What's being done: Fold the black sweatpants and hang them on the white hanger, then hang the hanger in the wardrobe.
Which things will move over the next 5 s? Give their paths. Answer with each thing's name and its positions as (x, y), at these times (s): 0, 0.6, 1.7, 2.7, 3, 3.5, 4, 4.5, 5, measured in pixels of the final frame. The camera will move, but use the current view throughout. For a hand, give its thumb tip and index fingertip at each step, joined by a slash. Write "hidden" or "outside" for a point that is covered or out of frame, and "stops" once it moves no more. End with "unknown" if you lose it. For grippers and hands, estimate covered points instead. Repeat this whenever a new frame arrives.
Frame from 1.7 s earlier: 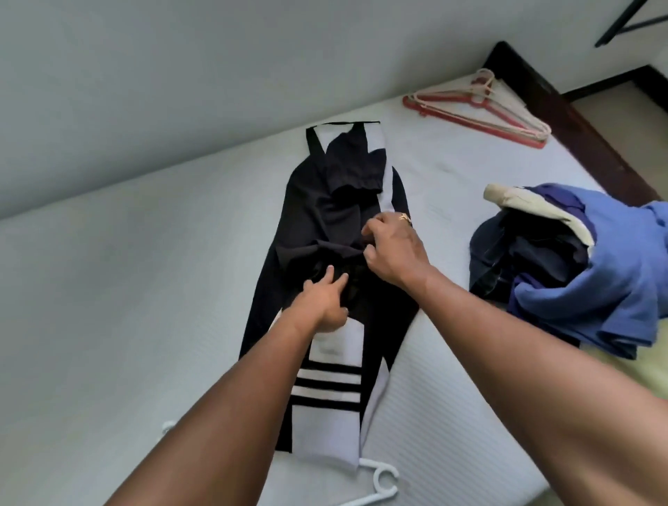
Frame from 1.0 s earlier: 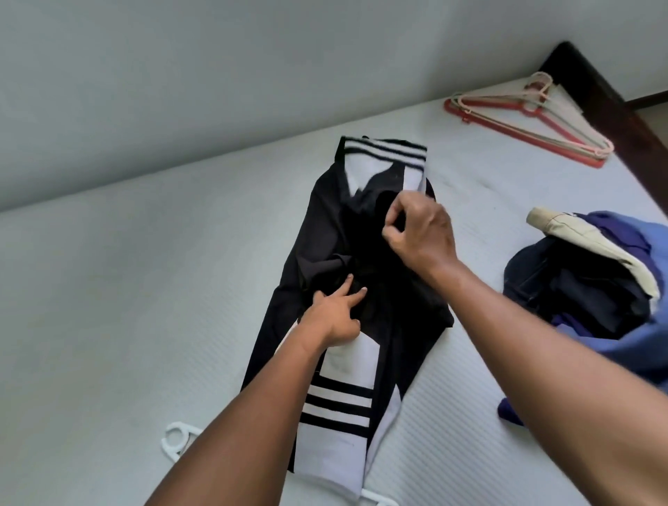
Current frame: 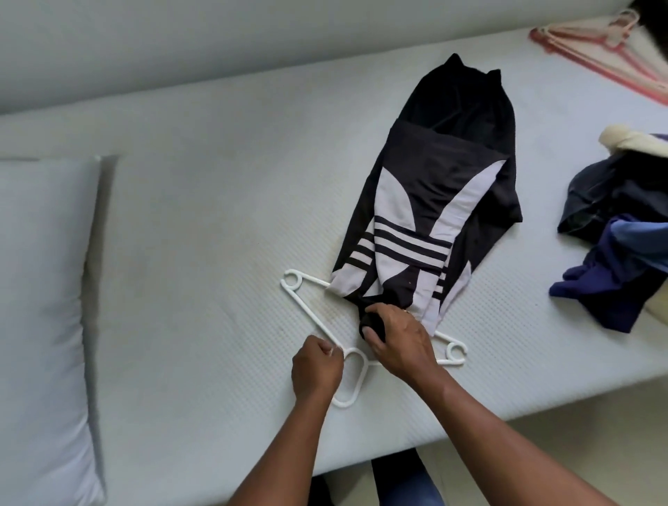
black sweatpants with white stripes: (433, 193) (433, 202) (436, 217) (435, 208) (432, 207) (434, 205) (439, 213) (438, 212) (430, 233)
white plastic hanger: (353, 339) (356, 343) (370, 332) (355, 347) (359, 344) (368, 347) (383, 301) (393, 280) (392, 279)
left hand: (338, 346)/(331, 352) (333, 337)/(334, 340) (364, 291)/(367, 310) (353, 365)/(338, 364) (348, 380)/(343, 372) (354, 406)/(349, 402) (379, 285)/(384, 300) (363, 326)/(350, 329) (357, 343)/(336, 345)
right hand: (365, 326)/(370, 307) (388, 322)/(392, 313) (377, 331)/(380, 327) (374, 342)/(375, 316) (378, 341)/(376, 308) (380, 336)/(375, 309) (397, 282)/(368, 291) (405, 281)/(400, 275) (404, 283)/(398, 277)

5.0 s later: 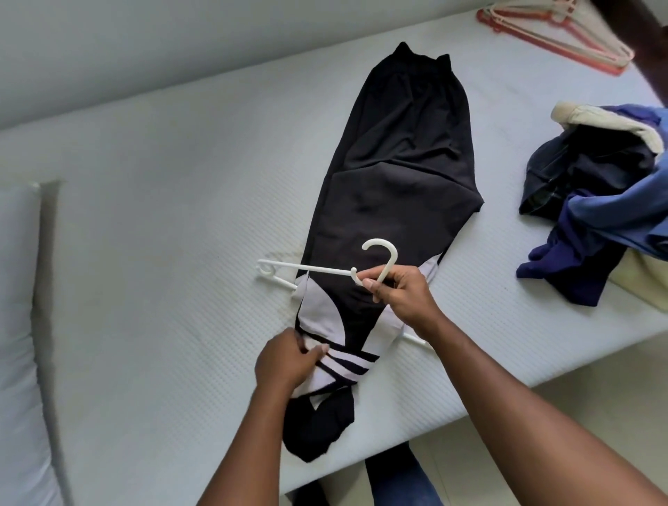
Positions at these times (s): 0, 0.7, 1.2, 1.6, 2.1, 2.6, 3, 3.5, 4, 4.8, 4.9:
black sweatpants with white stripes: (386, 230) (366, 249) (373, 248) (375, 250) (373, 247) (370, 253) (357, 289) hidden hidden hidden hidden
white plastic hanger: (353, 280) (353, 281) (356, 280) (352, 280) (348, 280) (338, 287) (338, 307) hidden hidden hidden hidden
left hand: (326, 349)/(305, 352) (310, 373)/(293, 355) (381, 393)/(371, 366) (320, 324)/(303, 325) (300, 334)/(295, 343) (279, 343)/(269, 335) (244, 313)/(243, 298) unknown
right hand: (365, 283)/(359, 277) (367, 284)/(361, 279) (371, 281)/(365, 277) (366, 281)/(360, 279) (363, 280)/(357, 278) (352, 289)/(348, 295) (338, 317)/(330, 318) unknown

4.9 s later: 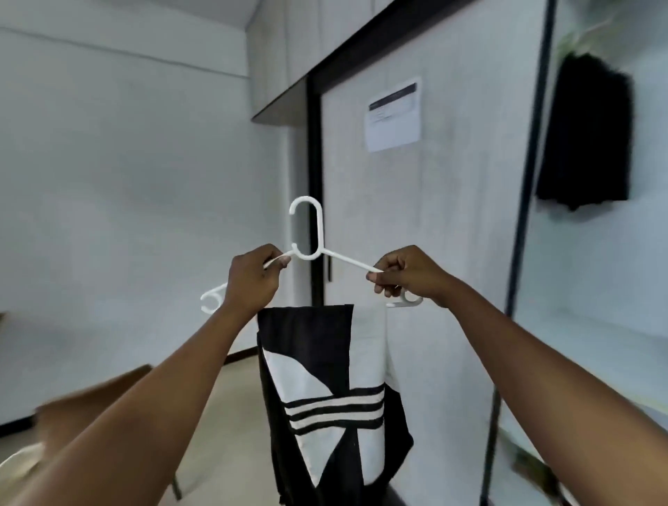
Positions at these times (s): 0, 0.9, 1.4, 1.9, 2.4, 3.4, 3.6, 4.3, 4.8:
black sweatpants with white stripes: (329, 402) outside outside hidden hidden outside outside outside outside
white plastic hanger: (311, 263) outside outside hidden hidden outside outside outside outside
left hand: (285, 260)/(282, 270) outside outside outside unknown
right hand: (372, 279)/(375, 282) outside unknown

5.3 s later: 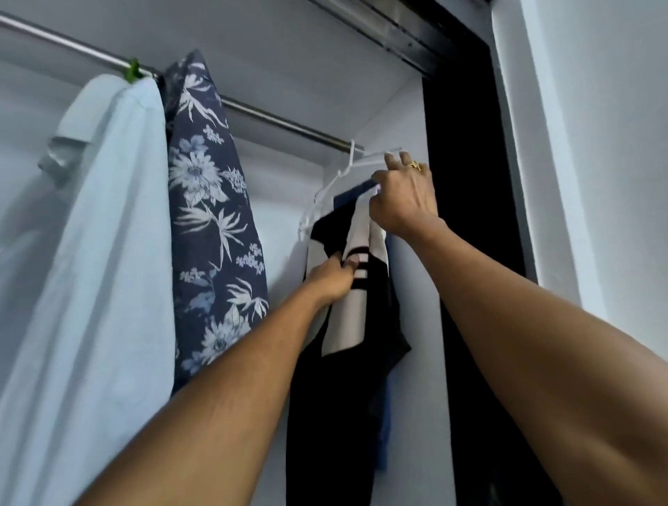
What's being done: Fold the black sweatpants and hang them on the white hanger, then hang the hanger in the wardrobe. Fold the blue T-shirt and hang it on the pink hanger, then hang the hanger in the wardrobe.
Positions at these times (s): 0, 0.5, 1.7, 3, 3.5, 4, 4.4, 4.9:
black sweatpants with white stripes: (342, 349) (374, 376) hidden hidden hidden hidden hidden hidden
white plastic hanger: (347, 179) (393, 163) hidden hidden hidden hidden hidden hidden
left hand: (355, 254)/(343, 250) (389, 335)/(377, 299) unknown
right hand: (381, 200)/(378, 186) (425, 342)/(409, 319) unknown

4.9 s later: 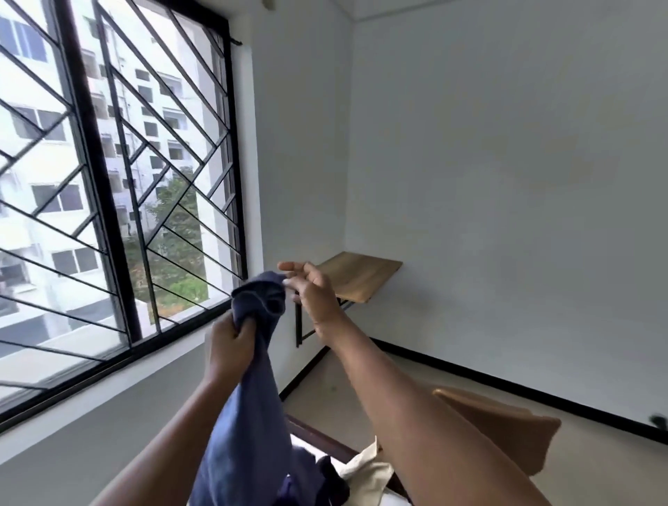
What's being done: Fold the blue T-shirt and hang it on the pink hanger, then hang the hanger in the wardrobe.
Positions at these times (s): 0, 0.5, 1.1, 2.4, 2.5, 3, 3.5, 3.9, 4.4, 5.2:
blue T-shirt: (248, 417) (251, 422) outside outside outside (58, 492) outside outside outside outside
left hand: (249, 323)/(247, 338) (264, 319)/(261, 347) outside outside outside outside outside unknown
right hand: (285, 282)/(279, 272) (253, 322)/(260, 319) (263, 448)/(290, 441) outside outside (182, 395)/(180, 399) outside outside outside outside

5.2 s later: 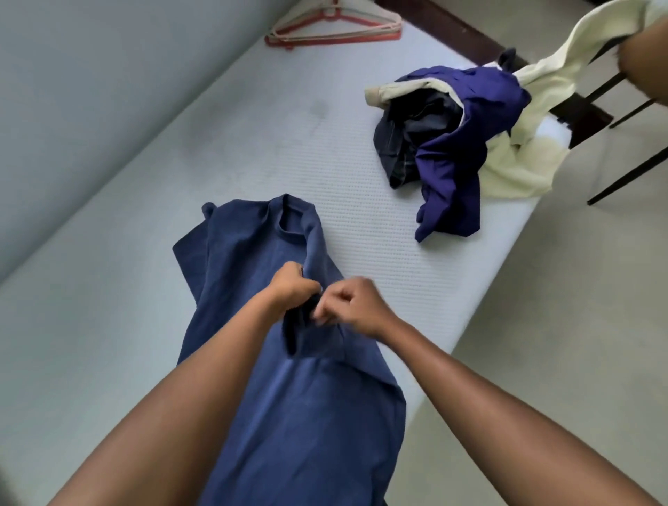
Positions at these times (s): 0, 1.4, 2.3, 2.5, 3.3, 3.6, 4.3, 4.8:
blue T-shirt: (292, 365) hidden (296, 264) (298, 260) (288, 295) (283, 323) (284, 306) (284, 319)
right hand: (325, 304)/(318, 312) outside/(636, 449) (362, 124)/(362, 118) (353, 175)/(359, 160) (398, 399)/(398, 396) (383, 399)/(389, 399) (418, 231)/(426, 244) (377, 296)/(385, 294)

